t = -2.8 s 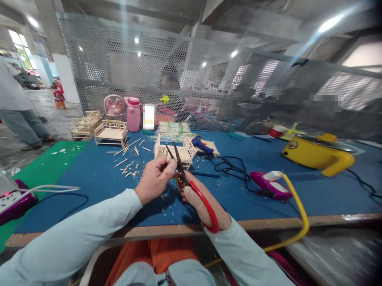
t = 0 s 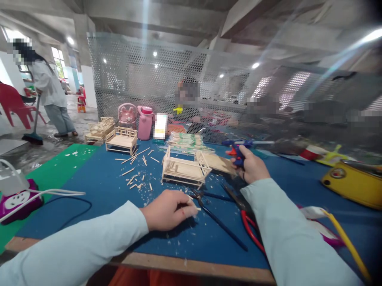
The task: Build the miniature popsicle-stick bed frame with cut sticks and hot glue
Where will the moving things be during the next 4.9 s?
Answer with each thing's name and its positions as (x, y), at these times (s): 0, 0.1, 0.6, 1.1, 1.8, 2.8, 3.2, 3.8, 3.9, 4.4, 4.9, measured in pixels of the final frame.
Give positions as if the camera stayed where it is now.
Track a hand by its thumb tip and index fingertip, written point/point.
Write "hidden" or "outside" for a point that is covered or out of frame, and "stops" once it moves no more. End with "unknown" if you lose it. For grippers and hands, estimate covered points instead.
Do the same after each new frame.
blue hot glue gun: hidden (249, 143) (215, 172) (208, 177) (208, 176) (204, 175) (204, 175) (206, 177) (205, 174) (204, 176) (202, 177)
short wooden stick: (196, 207) (193, 196) (153, 161) (159, 167) stops
left hand: (197, 209)/(193, 216) (190, 195)/(187, 203) (153, 158)/(156, 164) (158, 162)/(161, 168) (160, 163)/(161, 169) stops

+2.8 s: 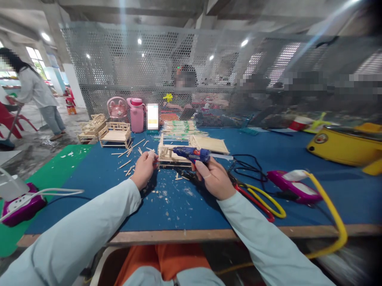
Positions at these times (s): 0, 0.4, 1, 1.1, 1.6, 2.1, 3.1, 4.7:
blue hot glue gun: (195, 155) (195, 155) (197, 156) (195, 154) (195, 156) (194, 158) (202, 156) (222, 134)
left hand: (155, 151)/(157, 157) (155, 151)/(157, 157) (154, 150)/(156, 157) (155, 151)/(157, 158) (156, 151)/(157, 159) (157, 151)/(157, 159) (158, 150)/(158, 159) (160, 151)/(161, 166)
right hand: (197, 160)/(195, 171) (197, 161)/(195, 170) (199, 162)/(195, 170) (197, 162)/(194, 169) (198, 163)/(192, 169) (196, 165)/(191, 170) (203, 163)/(196, 169) (217, 139)/(221, 132)

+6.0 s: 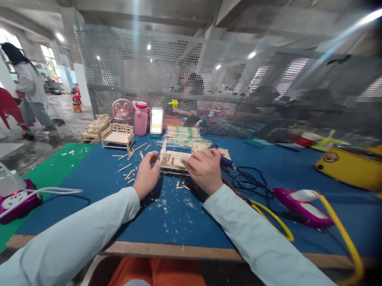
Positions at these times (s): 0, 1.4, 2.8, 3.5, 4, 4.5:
right hand: (185, 157)/(186, 163) (179, 158)/(180, 164) (176, 156)/(176, 157) stops

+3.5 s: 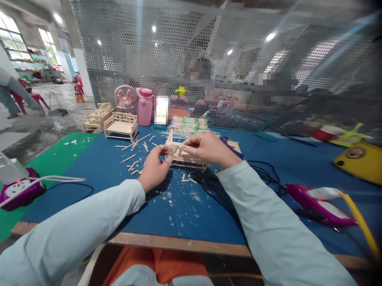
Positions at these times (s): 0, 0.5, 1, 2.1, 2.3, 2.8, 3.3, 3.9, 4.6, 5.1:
left hand: (171, 157)/(171, 150) (171, 157)/(170, 149) (171, 157)/(171, 149) (170, 157)/(171, 149) (171, 157)/(171, 149) (170, 159)/(168, 152) (169, 151)/(167, 133) (162, 144)/(160, 150) (161, 156)/(166, 149) (167, 162)/(165, 155)
right hand: (185, 149)/(182, 150) (185, 148)/(183, 152) (185, 148)/(183, 151) (186, 149)/(184, 152) (185, 149)/(184, 153) (203, 146)/(201, 149) (197, 144)/(195, 148) (215, 132)/(218, 135) (215, 190)/(213, 185) (214, 194)/(211, 195)

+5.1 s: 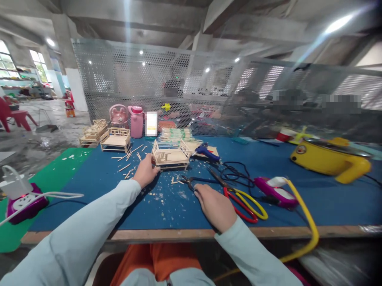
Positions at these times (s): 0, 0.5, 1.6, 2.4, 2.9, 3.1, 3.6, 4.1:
dark-handled cutting pliers: (195, 185) (195, 173) (193, 173) (193, 174) (199, 174) (203, 174) stops
thin wooden stick: hidden hidden hidden (135, 159) (134, 155) (141, 160) (162, 172) (160, 149)
left hand: (159, 168)/(156, 162) (153, 165)/(153, 157) (122, 159)/(121, 161) (132, 161)/(133, 162) (130, 156)/(131, 157) (140, 160)/(135, 160) (163, 175)/(156, 173) (151, 141)/(151, 141)
right hand: (198, 192)/(196, 193) (196, 179)/(195, 180) (195, 179)/(194, 178) (194, 179)/(194, 178) (169, 170)/(173, 172) (166, 170)/(166, 170) (164, 176)/(163, 176) (169, 163)/(169, 165)

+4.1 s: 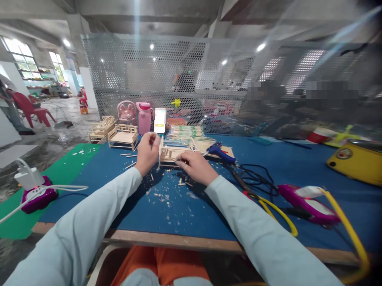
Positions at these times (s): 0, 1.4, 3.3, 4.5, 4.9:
red and yellow scissors: (251, 196) (251, 196) (256, 212) (207, 196) (205, 193)
thin wooden stick: (167, 148) (172, 150) (181, 167) (187, 174) (184, 172)
left hand: (158, 139)/(158, 139) (161, 153)/(161, 151) (186, 169)/(182, 171) (185, 177)/(188, 177) (186, 173)/(185, 184)
right hand: (177, 163)/(177, 166) (181, 157)/(181, 161) (267, 222)/(255, 198) (203, 201)/(196, 197) (206, 200)/(196, 192)

